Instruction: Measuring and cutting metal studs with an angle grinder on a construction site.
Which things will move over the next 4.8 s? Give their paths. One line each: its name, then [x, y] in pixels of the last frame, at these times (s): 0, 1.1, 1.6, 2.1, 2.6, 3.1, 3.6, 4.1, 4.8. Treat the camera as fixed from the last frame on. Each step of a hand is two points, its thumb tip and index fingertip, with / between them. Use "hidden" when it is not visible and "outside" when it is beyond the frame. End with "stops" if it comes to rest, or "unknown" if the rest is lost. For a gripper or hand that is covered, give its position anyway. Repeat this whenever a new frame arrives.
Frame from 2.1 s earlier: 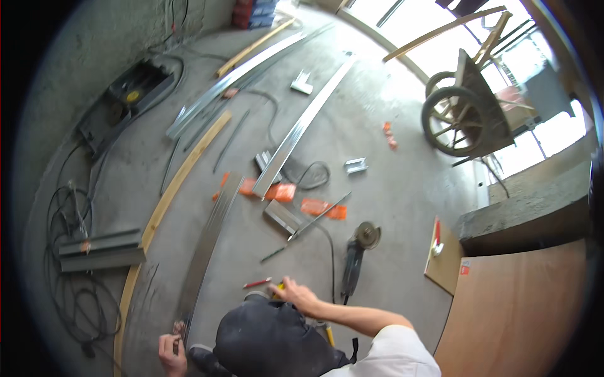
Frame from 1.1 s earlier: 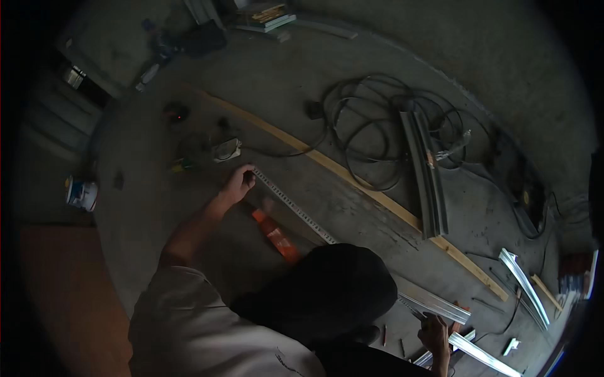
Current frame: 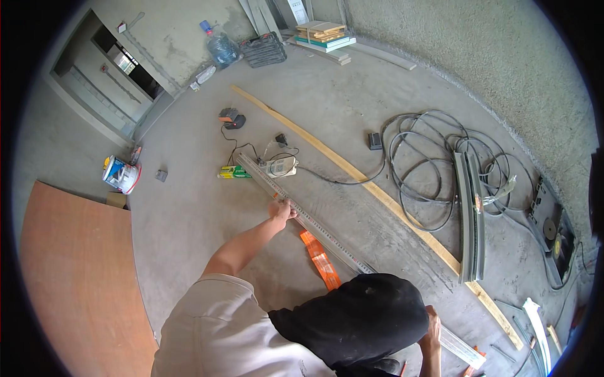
yellow tape measure: hidden [463, 351] [454, 344] [455, 336] [457, 338] [470, 324] [467, 324] [460, 334] [451, 338]
red pencil: [403, 369] [403, 369] [403, 369] [403, 369] [414, 354] [413, 331] [408, 332] [409, 332] [466, 332]
left hand: [288, 198]/[290, 204] [314, 189]/[311, 188] [429, 326]/[429, 307] [433, 327]/[431, 321] [426, 317]/[421, 310] [457, 318]/[445, 310] [451, 315]/[442, 314] [432, 316]/[428, 313] [431, 327]/[432, 324]
right hand: [411, 322]/[415, 309] [456, 353]/[466, 345] [443, 346]/[454, 339] [424, 358]/[431, 362] [406, 358]/[410, 357] [406, 320]/[411, 316] [405, 321]/[407, 316] [407, 319]/[408, 314] [456, 337]/[466, 330]

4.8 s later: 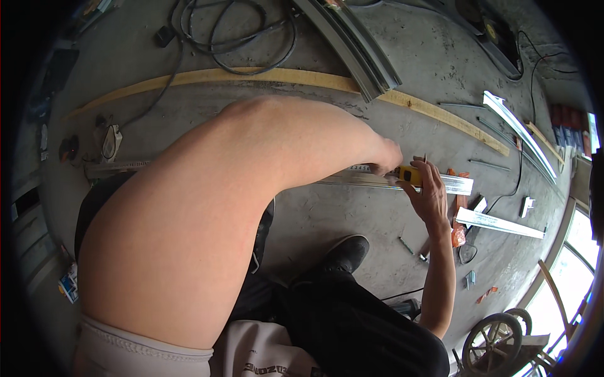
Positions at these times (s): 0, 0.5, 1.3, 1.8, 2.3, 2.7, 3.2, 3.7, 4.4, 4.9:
yellow tape measure: [410, 175] [366, 205] [381, 257] [379, 265] [378, 271] stops
red pencil: [425, 160] [381, 180] [396, 239] [401, 263] [395, 249] stops
angle grinder: [406, 308] [406, 308] [406, 308] [406, 308] [396, 306] [424, 324] [483, 285] [467, 282] [429, 317] [445, 327]
metal stud with orange label: [330, 178] [330, 178] [298, 169] [368, 172] [473, 85] hidden [492, 367] [480, 359] [499, 302] [491, 248]
left hand: [375, 171]/[375, 165] [284, 194]/[267, 198] [294, 186]/[298, 156] [268, 167]/[263, 146] [349, 66]/[344, 30] [451, 218]/[455, 168] [414, 323]/[435, 290] [402, 313]/[421, 283] [420, 271]/[433, 239] [424, 227]/[430, 201]
right hand: [415, 172]/[422, 158] [360, 207]/[370, 192] [374, 255]/[380, 245] [370, 264]/[390, 260] [392, 298]/[390, 299] [414, 314]/[405, 309] [459, 265]/[450, 256] [445, 258]/[437, 253] [418, 298]/[411, 298] [424, 310]/[434, 315]

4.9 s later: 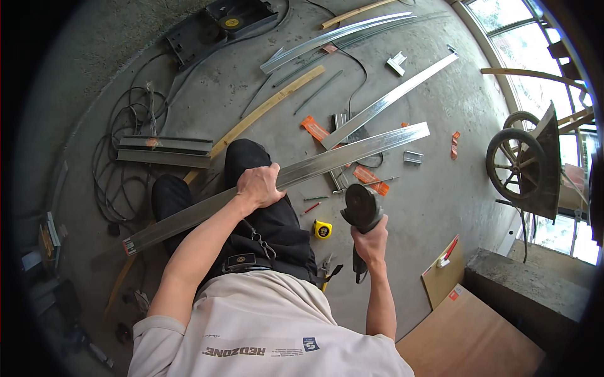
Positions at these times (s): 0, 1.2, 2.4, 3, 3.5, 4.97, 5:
angle grinder: [363, 224] [350, 204] [343, 198] [343, 198] [342, 194] [343, 186] [343, 186]
metal stud with orange label: [269, 183] [274, 178] [272, 181] [273, 181] [276, 181] [253, 186] [253, 186]
left hand: [285, 191]/[272, 176] [278, 189]/[268, 177] [282, 188]/[274, 175] [281, 188]/[274, 175] [284, 188]/[276, 174] [289, 184]/[284, 172] [290, 183]/[285, 172]
right hand: [356, 224]/[374, 219] [344, 213]/[363, 206] [340, 212]/[358, 204] [338, 213]/[359, 205] [339, 211]/[359, 203] [347, 200]/[365, 188] [347, 200]/[365, 188]

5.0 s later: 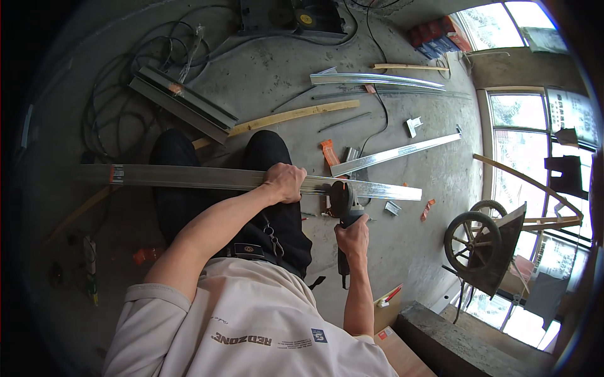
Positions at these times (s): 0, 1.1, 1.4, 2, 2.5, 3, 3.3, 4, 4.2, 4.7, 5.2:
angle grinder: [347, 213] [352, 203] [351, 204] [354, 202] [349, 217] [336, 243] [330, 244] [344, 239] [339, 233] [333, 220] [332, 219]
metal stud with orange label: [260, 180] [253, 180] [250, 179] [251, 180] [257, 178] [265, 162] [275, 147] [277, 174] stops
metal stud channel: hidden hidden hidden hidden hidden [245, 153] [260, 138] [249, 115] stops
left hand: [296, 192]/[294, 180] [296, 191]/[297, 181] [296, 190]/[298, 181] [297, 188]/[299, 180] [296, 192]/[295, 180] [289, 175]/[284, 153] [289, 161]/[276, 141] [287, 193]/[285, 176] [288, 187]/[284, 174] stops
right hand: [340, 224]/[357, 220] [347, 217]/[364, 210] [347, 216]/[364, 209] [343, 211]/[365, 207] [343, 230]/[360, 224] [328, 251]/[344, 248] [322, 251]/[338, 249] [336, 243]/[352, 242] [331, 236]/[346, 235] [326, 227]/[340, 224] [325, 227]/[339, 225]

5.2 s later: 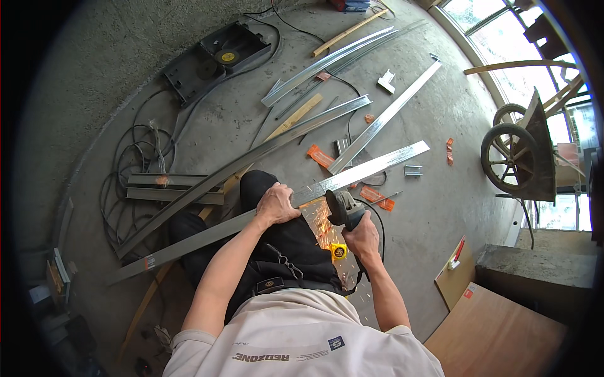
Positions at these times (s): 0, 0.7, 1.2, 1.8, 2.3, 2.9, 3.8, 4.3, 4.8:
angle grinder: [351, 217] [350, 221] [357, 204] [356, 198] [357, 195] [374, 224] [367, 243] [363, 211] [348, 207]
metal stud with orange label: [276, 206] [273, 207] [278, 212] [269, 214] [244, 221] [180, 210] [168, 164] stops
metal stud channel: [241, 162] [241, 162] [241, 162] [241, 162] [241, 162] [241, 162] [255, 162] [277, 196] [268, 197]
left hand: [296, 211]/[286, 203] [298, 210]/[288, 199] [300, 208]/[294, 198] [302, 205]/[297, 200] [301, 196]/[300, 198] [263, 189]/[264, 176] [257, 171]/[253, 158] [283, 206]/[275, 191] [283, 204]/[274, 191]
right hand: [348, 228]/[361, 218] [349, 236]/[361, 226] [355, 217]/[369, 204] [350, 212]/[366, 201] [356, 209]/[370, 196] [368, 235]/[377, 227] [360, 250]/[373, 242] [356, 219]/[372, 209] [343, 219]/[357, 209]

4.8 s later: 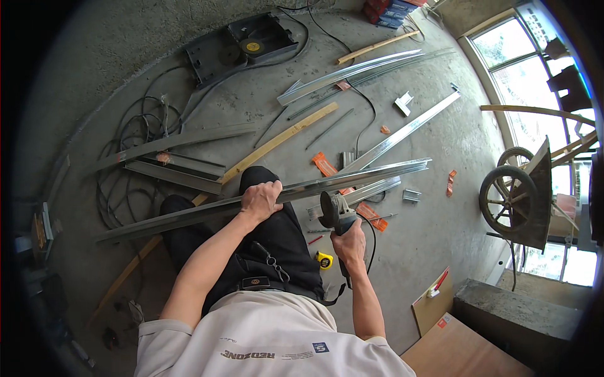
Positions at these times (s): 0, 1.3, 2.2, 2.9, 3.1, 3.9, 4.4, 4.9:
angle grinder: [343, 221] [336, 210] [345, 204] [343, 201] [345, 200] [351, 207] [356, 224] [356, 223]
metal stud channel: [266, 197] [261, 197] [263, 196] [260, 197] [260, 198] [247, 194] [270, 213] [260, 206]
left hand: [280, 206]/[274, 192] [282, 204]/[273, 188] [282, 202]/[276, 188] [282, 201]/[277, 188] [283, 201]/[278, 189] [283, 194]/[271, 182] [292, 196]/[284, 213] [281, 205]/[274, 192]
right hand: [336, 232]/[352, 225] [332, 224]/[346, 217] [338, 219]/[355, 210] [336, 215]/[354, 206] [337, 213]/[354, 205] [342, 219]/[360, 209] [348, 235]/[365, 226] [350, 234]/[366, 221]

